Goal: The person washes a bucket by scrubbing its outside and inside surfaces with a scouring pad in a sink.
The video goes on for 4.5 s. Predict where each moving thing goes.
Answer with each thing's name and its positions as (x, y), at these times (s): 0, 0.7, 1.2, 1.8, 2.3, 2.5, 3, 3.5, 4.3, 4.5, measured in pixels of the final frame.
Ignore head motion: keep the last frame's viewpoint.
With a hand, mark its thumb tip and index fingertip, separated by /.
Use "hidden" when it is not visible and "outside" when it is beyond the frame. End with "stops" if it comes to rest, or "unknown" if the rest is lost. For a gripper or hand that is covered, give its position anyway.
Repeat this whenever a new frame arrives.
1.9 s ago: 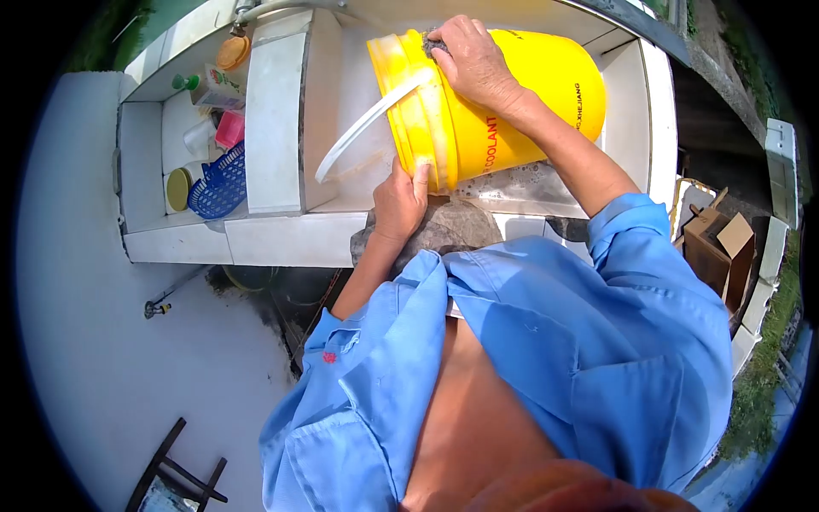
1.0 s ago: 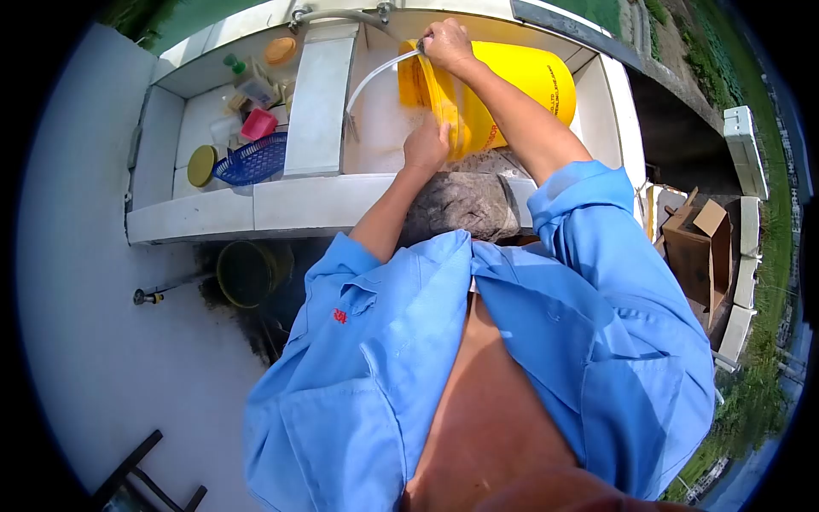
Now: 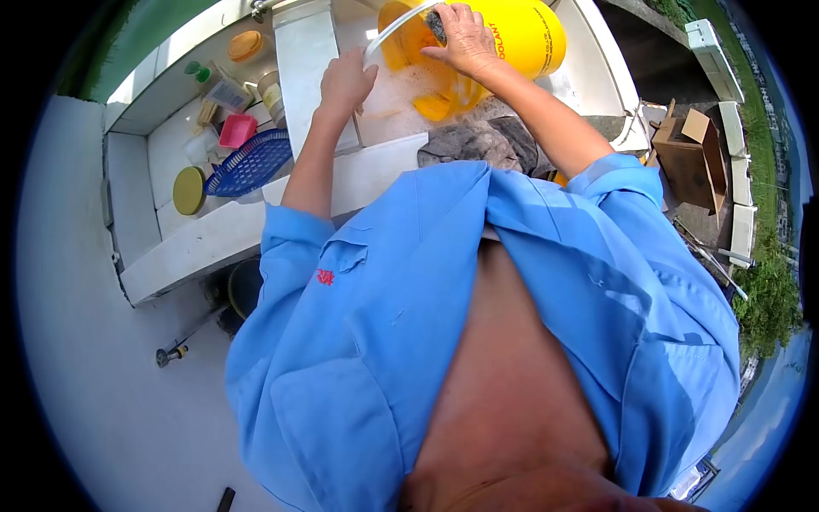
yellow plastic bucket: (473, 54) (484, 18) (523, 24) (520, 38) (492, 42) (463, 32) (469, 31) (477, 32) (543, 26) (547, 29)
steel wool scouring pad: (436, 26) hidden hidden hidden hidden hidden (538, 48) (536, 52) (568, 70) (574, 90)
left hand: (371, 51)/(357, 36) (386, 8)/(383, 14) outside (474, 37)/(465, 42) outside outside outside outside (565, 3)/outside (572, 16)/(573, 6)
right hand: (430, 28)/(435, 4) outside outside (589, 13)/(586, 4) (566, 20)/(562, 16) (536, 17)/(529, 14) (537, 24)/(535, 22) (537, 26)/(529, 33) (565, 71)/(553, 70) (562, 77)/(552, 74)

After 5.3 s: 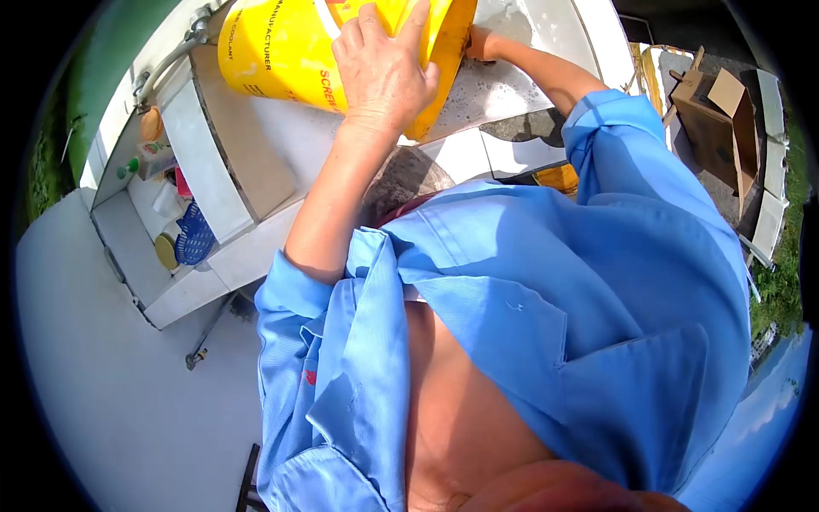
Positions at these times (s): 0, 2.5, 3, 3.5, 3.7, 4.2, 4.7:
yellow plastic bucket: (326, 54) hidden hidden (307, 140) (291, 131) (274, 121) (275, 132)

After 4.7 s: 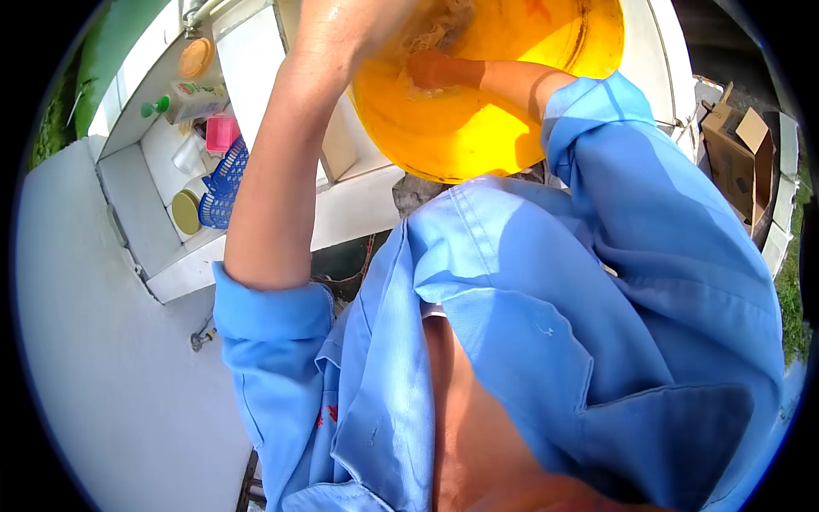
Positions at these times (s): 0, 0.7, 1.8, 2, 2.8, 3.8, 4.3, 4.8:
yellow plastic bucket: (480, 70) (493, 77) (495, 83) (486, 87) (498, 85) (498, 97) (491, 103) (483, 109)
steel wool scouring pad: hidden hidden (394, 74) (480, 110) (461, 130) (446, 143) (451, 164) (454, 184)
right hand: (401, 66)/(399, 58) (357, 57)/(349, 53) (423, 95)/(410, 86) (506, 93)/(491, 79) (503, 143)/(482, 125) (464, 162)/(451, 131) unknown

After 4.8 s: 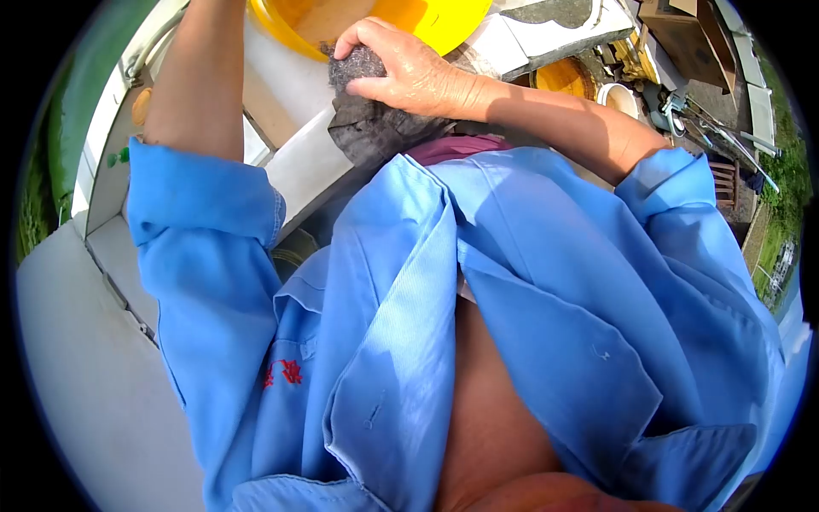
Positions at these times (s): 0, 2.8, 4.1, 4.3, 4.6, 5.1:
yellow plastic bucket: (365, 10) (371, 4) (369, 1) outside outside outside
steel wool scouring pad: (356, 68) (358, 51) (334, 51) outside (326, 48) (302, 48)
right hand: (314, 68)/(314, 33) (359, 46)/(356, 44) (335, 51)/(326, 53) outside (329, 42)/(323, 48) (306, 52)/(289, 51)

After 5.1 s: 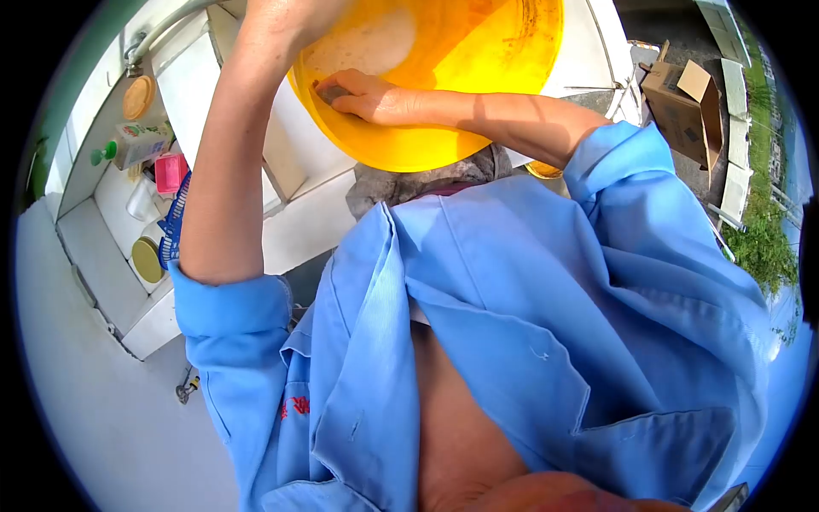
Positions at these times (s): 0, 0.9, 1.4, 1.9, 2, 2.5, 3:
yellow plastic bucket: (422, 70) (413, 48) (428, 75) (430, 74) (431, 72) (439, 68) (435, 86)
steel wool scouring pad: (331, 92) hidden hidden (373, 78) hidden hidden hidden
left hand: outside outside/(305, 2) outside outside outside outside outside
right hand: (336, 100)/(316, 90) (367, 56)/(370, 51) (484, 34)/(472, 26) (375, 77)/(369, 68) (388, 60)/(384, 56) (414, 41)/(406, 29) (296, 54)/(298, 50)

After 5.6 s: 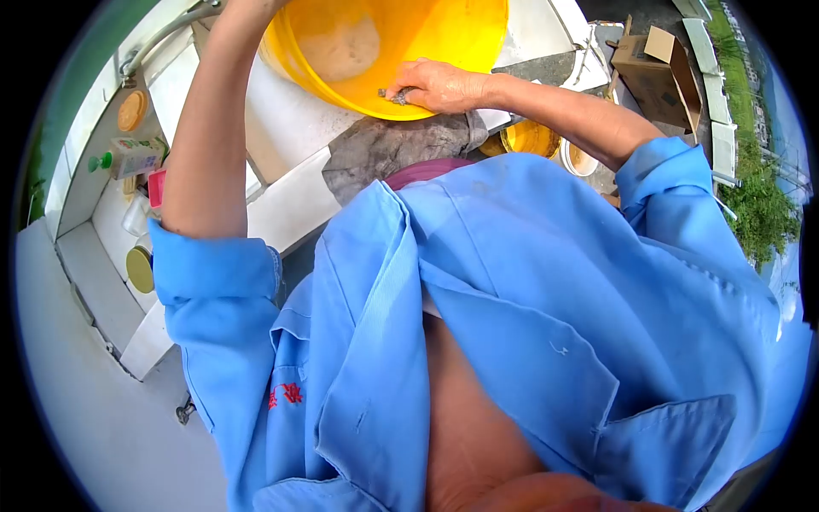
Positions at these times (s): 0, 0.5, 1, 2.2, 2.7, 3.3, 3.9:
yellow plastic bucket: (384, 46) (391, 33) (400, 18) outside outside (357, 2) (377, 16)
steel wool scouring pad: (398, 95) (423, 77) (448, 61) (351, 0) (401, 29) (355, 29) (322, 21)

